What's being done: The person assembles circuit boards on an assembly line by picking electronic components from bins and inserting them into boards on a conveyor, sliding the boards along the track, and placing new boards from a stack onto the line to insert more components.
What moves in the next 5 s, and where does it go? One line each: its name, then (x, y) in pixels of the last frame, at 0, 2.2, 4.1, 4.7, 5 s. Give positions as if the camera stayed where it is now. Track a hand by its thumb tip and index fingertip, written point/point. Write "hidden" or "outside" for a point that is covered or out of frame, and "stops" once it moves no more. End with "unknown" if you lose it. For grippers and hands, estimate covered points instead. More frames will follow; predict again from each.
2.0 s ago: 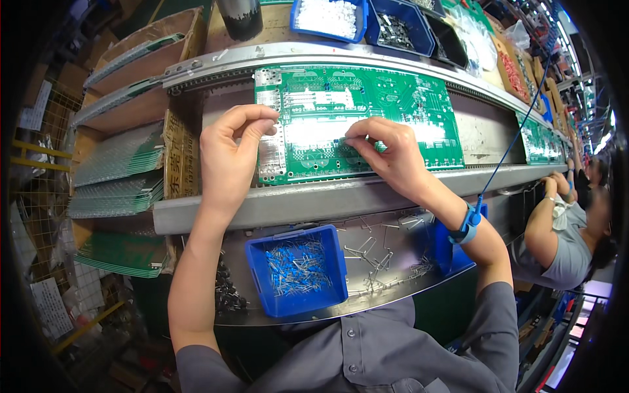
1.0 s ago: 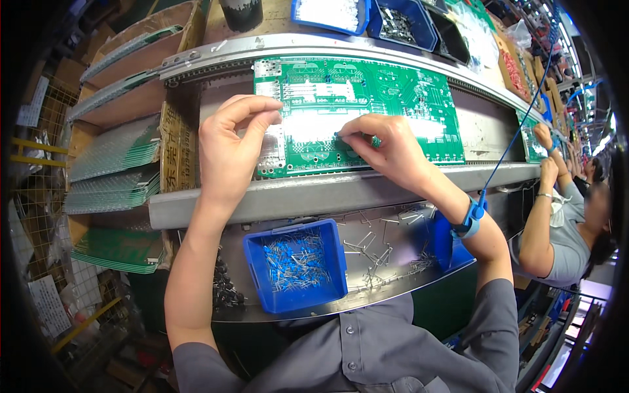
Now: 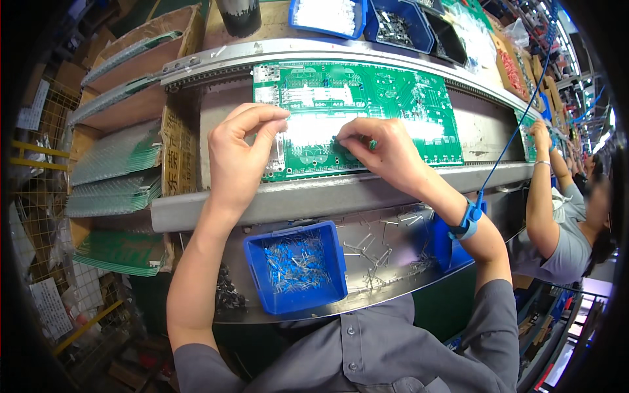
small blue capacitor: (336, 139) (364, 138) stops
small blue capacitor: (287, 119) hidden (330, 143) stops
right hand: (347, 141)/(341, 138) (418, 179)/(414, 160) stops

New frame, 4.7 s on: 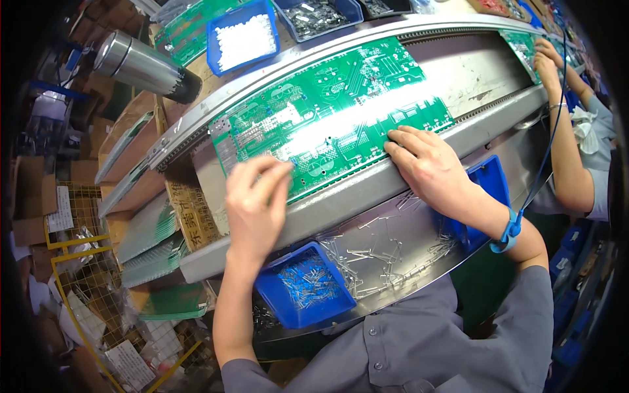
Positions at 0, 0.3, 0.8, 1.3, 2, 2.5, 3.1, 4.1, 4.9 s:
small black electrolytic capacitor: hidden hidden hidden hidden hidden hidden hidden (374, 172) (417, 90)
left hand: (289, 183)/(291, 170) (339, 242)/(327, 191) (338, 242)/(323, 196) (336, 244)/(322, 200) (337, 247)/(323, 204) (335, 245)/(322, 205) (334, 233)/(323, 195) (329, 232)/(339, 209) (325, 215)/(329, 208)
right hand: (401, 161)/(390, 144) (403, 161)/(389, 144) (397, 166)/(388, 153) (332, 19)/(324, 17) (316, 2)/(317, 5) (317, 11)/(321, 10) outside (393, 181)/(385, 168) (426, 96)/(420, 96)

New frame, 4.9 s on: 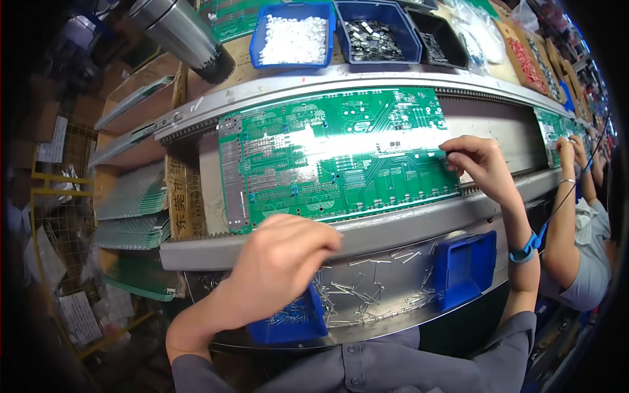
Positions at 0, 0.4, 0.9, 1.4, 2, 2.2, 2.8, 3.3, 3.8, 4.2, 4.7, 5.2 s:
small black electrolytic capacitor: (443, 150) (430, 133) (403, 87) (397, 85) (394, 90) (395, 90) hidden hidden (397, 93) stops
small black transistor: hidden hidden hidden hidden hidden hidden hidden hidden (431, 32) (416, 85) (406, 90) (401, 92)
left hand: (321, 249)/(328, 245) (380, 258)/(388, 250) (378, 100)/(378, 97) (385, 90)/(385, 86) (383, 94)/(384, 89) (383, 94)/(384, 91) (388, 93)/(388, 91) (389, 96)/(390, 97) (382, 83)/(384, 79) (296, 37)/(299, 25) (288, 45)/(294, 40) (288, 44)/(290, 42)
right hand: (448, 157)/(442, 155) (436, 134)/(433, 129) (407, 91)/(402, 84) (404, 91)/(397, 84) (398, 93)/(394, 88) (400, 89)/(395, 82) (425, 40)/(423, 43) (421, 40)/(420, 44) (443, 29)/(440, 31) (422, 86)/(418, 78) (412, 93)/(408, 85) (405, 91)/(405, 88)

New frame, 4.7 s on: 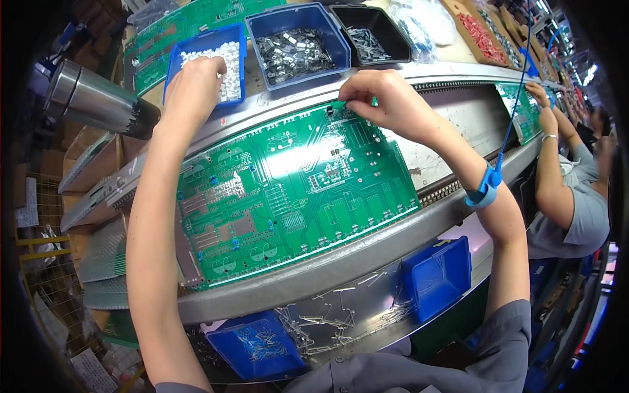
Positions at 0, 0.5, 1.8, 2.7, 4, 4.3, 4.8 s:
small white plastic connector: hidden hidden (204, 159) hidden (182, 203) (182, 205) (186, 200)
left hand: (211, 77)/(217, 70) (211, 77)/(214, 73) (200, 164)/(203, 150) (280, 52)/(286, 55) (178, 211)/(176, 199) (178, 213)/(176, 199) (181, 208)/(182, 193)
right hand: (350, 104)/(345, 96) (340, 105)/(341, 99) (350, 87)/(342, 77) (310, 34)/(309, 30) (311, 47)/(310, 48) (304, 27)/(302, 29) (209, 97)/(207, 89)

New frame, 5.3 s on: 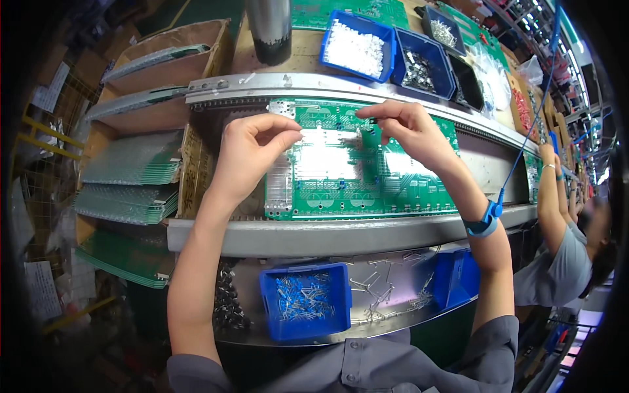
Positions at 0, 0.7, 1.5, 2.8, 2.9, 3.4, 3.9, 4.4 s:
small black electrolytic capacitor: (374, 119) (360, 130) (354, 133) (353, 136) (353, 137) (346, 140) (325, 147) (304, 150)
small white plastic connector: (301, 132) (300, 141) (299, 145) (299, 145) (299, 146) (301, 146) (304, 150) hidden
left hand: (294, 136)/(297, 132) (291, 145)/(294, 138) (290, 146)/(294, 141) (290, 147)/(293, 139) (291, 147)/(293, 140) (293, 147)/(295, 140) (295, 149)/(298, 143) (269, 131)/(268, 121)
right hand: (380, 124)/(359, 117) (362, 134)/(362, 134) (359, 135)/(356, 133) (358, 138)/(357, 137) (357, 138)/(356, 137) (350, 143)/(349, 140) (332, 148)/(328, 142) (311, 150)/(308, 145)

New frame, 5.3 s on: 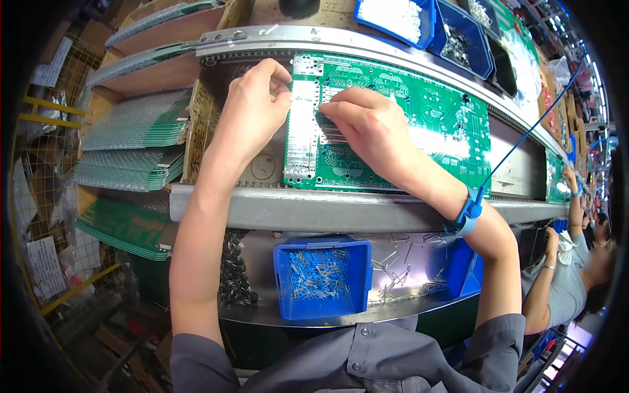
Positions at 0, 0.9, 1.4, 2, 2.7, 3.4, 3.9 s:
green circuit board: (399, 128) (433, 140) stops
small white plastic connector: hidden hidden hidden (393, 70) (402, 127) (398, 108) (367, 105)
left hand: (285, 92)/(283, 80) (316, 110)/(321, 95) (324, 111)/(325, 95) (342, 92)/(342, 75) (370, 114)/(370, 109) (353, 101)/(351, 100) (345, 98)/(344, 95)
right hand: (334, 116)/(325, 108) (377, 19)/(362, 2) (378, 16)/(368, 6) (401, 74)/(397, 68) (409, 131)/(403, 123) (404, 112)/(396, 104) (376, 103)/(367, 97)

